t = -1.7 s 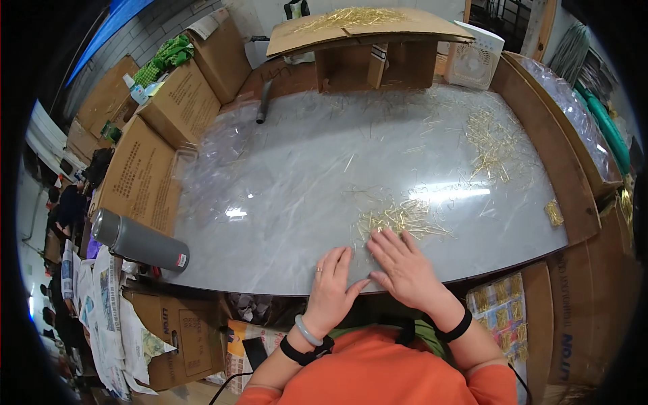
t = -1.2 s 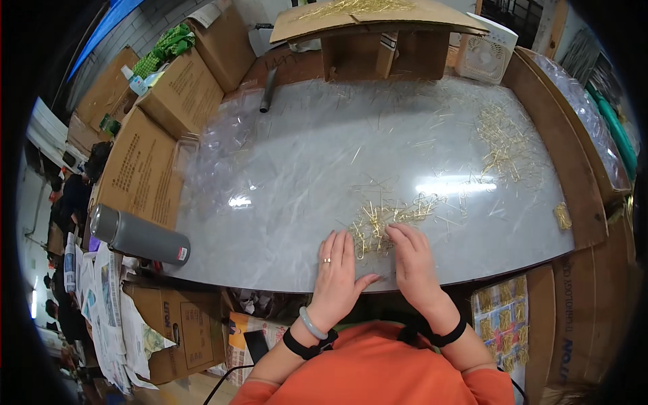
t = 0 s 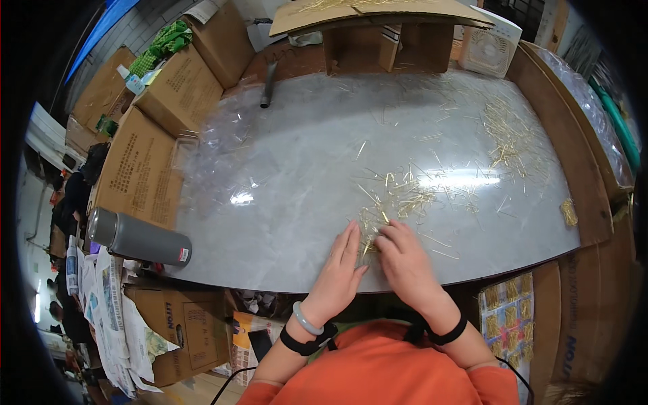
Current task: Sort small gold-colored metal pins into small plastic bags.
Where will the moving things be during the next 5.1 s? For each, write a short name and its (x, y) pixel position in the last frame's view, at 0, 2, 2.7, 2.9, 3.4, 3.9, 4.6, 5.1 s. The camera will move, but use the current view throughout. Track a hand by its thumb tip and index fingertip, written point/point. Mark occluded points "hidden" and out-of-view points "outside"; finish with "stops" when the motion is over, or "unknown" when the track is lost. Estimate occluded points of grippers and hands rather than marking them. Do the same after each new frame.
bunch of gold pins: (370, 241) (381, 256) (376, 254) (378, 257) (387, 254) (371, 254) (384, 256) (382, 257)
left hand: (367, 268)/(359, 229) (364, 273)/(370, 253) (364, 270)/(363, 235) (363, 276)/(369, 247) (372, 270)/(373, 234) (363, 266)/(355, 225) (382, 271)/(380, 234) (378, 269)/(378, 231)
right hand: (375, 258)/(378, 233) (395, 246)/(385, 225) (379, 267)/(388, 224) (376, 268)/(377, 228) (393, 267)/(399, 235) (383, 269)/(379, 236) (390, 265)/(388, 237) (391, 275)/(387, 232)

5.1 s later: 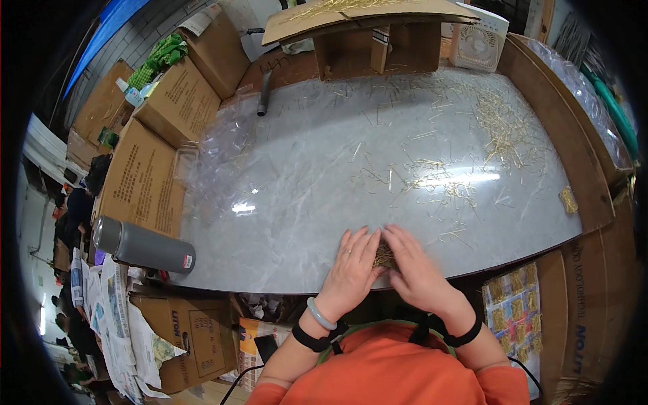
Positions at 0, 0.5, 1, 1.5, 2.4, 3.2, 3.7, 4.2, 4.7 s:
bunch of gold pins: (384, 255) (361, 258) (370, 255) (389, 252) (384, 252) (369, 255) (364, 254) (372, 255) (376, 252)
left hand: (380, 268)/(378, 229) (354, 276)/(344, 233) (368, 280)/(361, 242) (381, 269)/(376, 234) (379, 264)/(375, 227) (371, 272)/(356, 217) (366, 271)/(357, 240) (371, 265)/(362, 241) (365, 266)/(363, 235)
right hand: (394, 273)/(387, 230) (381, 277)/(373, 241) (383, 267)/(374, 240) (408, 263)/(401, 232) (395, 266)/(393, 235) (378, 272)/(373, 237) (389, 264)/(374, 244) (393, 265)/(381, 245) (398, 256)/(384, 233)

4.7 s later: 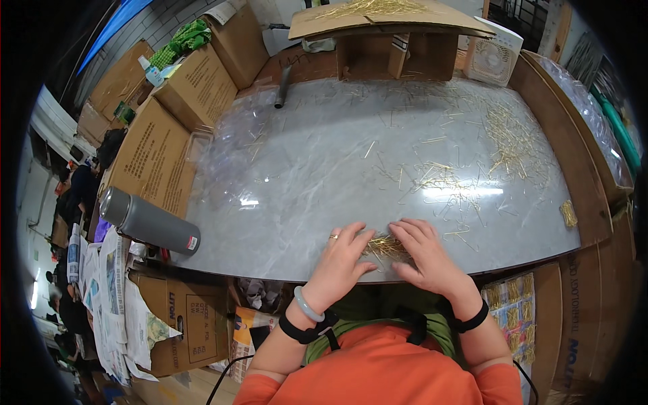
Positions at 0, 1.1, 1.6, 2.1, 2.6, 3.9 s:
left hand: (370, 260)/(372, 228) (381, 259)/(385, 228) (376, 260)/(373, 217) (357, 271)/(354, 239) (379, 259)/(378, 227) (293, 170)/(289, 157)
right hand: (403, 252)/(392, 228) (411, 254)/(408, 233) (387, 262)/(385, 238) (391, 264)/(386, 240) (398, 258)/(391, 226) (409, 246)/(400, 227)

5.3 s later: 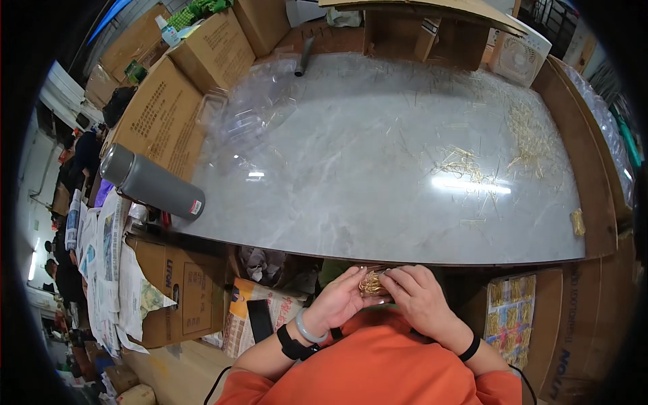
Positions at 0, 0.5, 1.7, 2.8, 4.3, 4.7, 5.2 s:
bunch of gold pins: (372, 285) (396, 237) (419, 243) (418, 238) (415, 238) (412, 237) (408, 240)
small clear plastic packet: (372, 283) (398, 237) (420, 242) (419, 240) (415, 236) (412, 237) (408, 239)
left hand: (360, 268)/(378, 269) (387, 223)/(385, 210) (405, 255)/(403, 229) (404, 262)/(404, 230) (404, 260)/(404, 227) stops
right hand: (397, 294)/(385, 274) (410, 241)/(407, 224) (430, 241)/(436, 228) (433, 245)/(435, 241) (420, 238)/(427, 233) (419, 236)/(423, 224) (410, 236)/(417, 220)

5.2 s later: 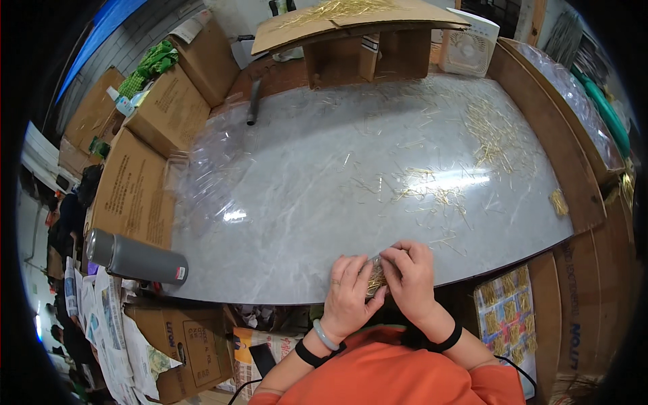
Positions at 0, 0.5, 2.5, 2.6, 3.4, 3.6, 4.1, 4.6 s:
bunch of gold pins: (376, 278) (377, 273) (315, 251) stops
small clear plastic packet: (376, 277) (377, 275) (315, 253) stops
bunch of gold pins: (429, 188) (429, 188) (389, 226) (390, 232) (397, 266) (404, 259) (410, 256) (411, 260)
left hand: (381, 288)/(370, 260) (380, 292)/(366, 261) (400, 263)/(385, 232) (398, 262)/(385, 232) (396, 280)/(384, 235) (390, 274)/(389, 239) (394, 272)/(386, 228) (397, 274)/(399, 233)
right hand: (381, 269)/(385, 253) (422, 257)/(439, 227) (388, 211)/(396, 188) (384, 217)/(389, 191) (407, 275)/(400, 248) (409, 269)/(410, 240) (426, 263)/(425, 235) (405, 270)/(412, 233)

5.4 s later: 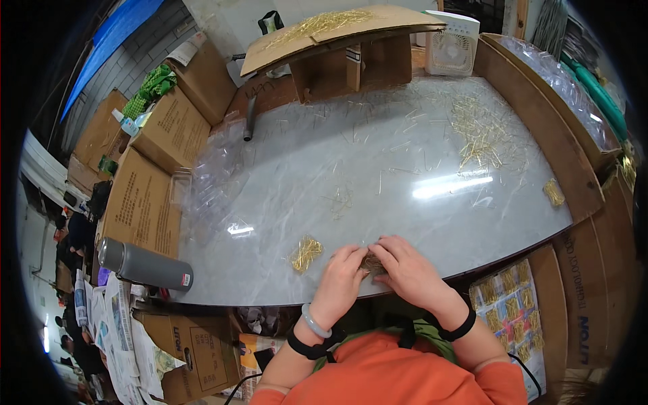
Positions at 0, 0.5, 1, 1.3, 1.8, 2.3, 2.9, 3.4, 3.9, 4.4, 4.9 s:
bunch of gold pins: (372, 263) (369, 260) (383, 260) (385, 262) (381, 263) (370, 262) (377, 262) (377, 268) (385, 266) (380, 266) hidden
left hand: (365, 271)/(365, 248) (364, 270)/(364, 244) (386, 279)/(376, 240) (384, 275)/(378, 240) (371, 277)/(371, 241) (363, 272)/(359, 237) (377, 285)/(364, 247) (375, 286)/(372, 249) (373, 277)/(375, 248) (372, 278)/(367, 242) (373, 277)/(370, 242)
right hand: (378, 278)/(373, 247) (376, 278)/(367, 249) (392, 271)/(382, 248) (395, 274)/(388, 237) (389, 274)/(385, 245) (382, 275)/(380, 250) (389, 274)/(380, 250) (397, 275)/(386, 248) (398, 273)/(398, 229) (396, 274)/(381, 250) (389, 278)/(375, 253)

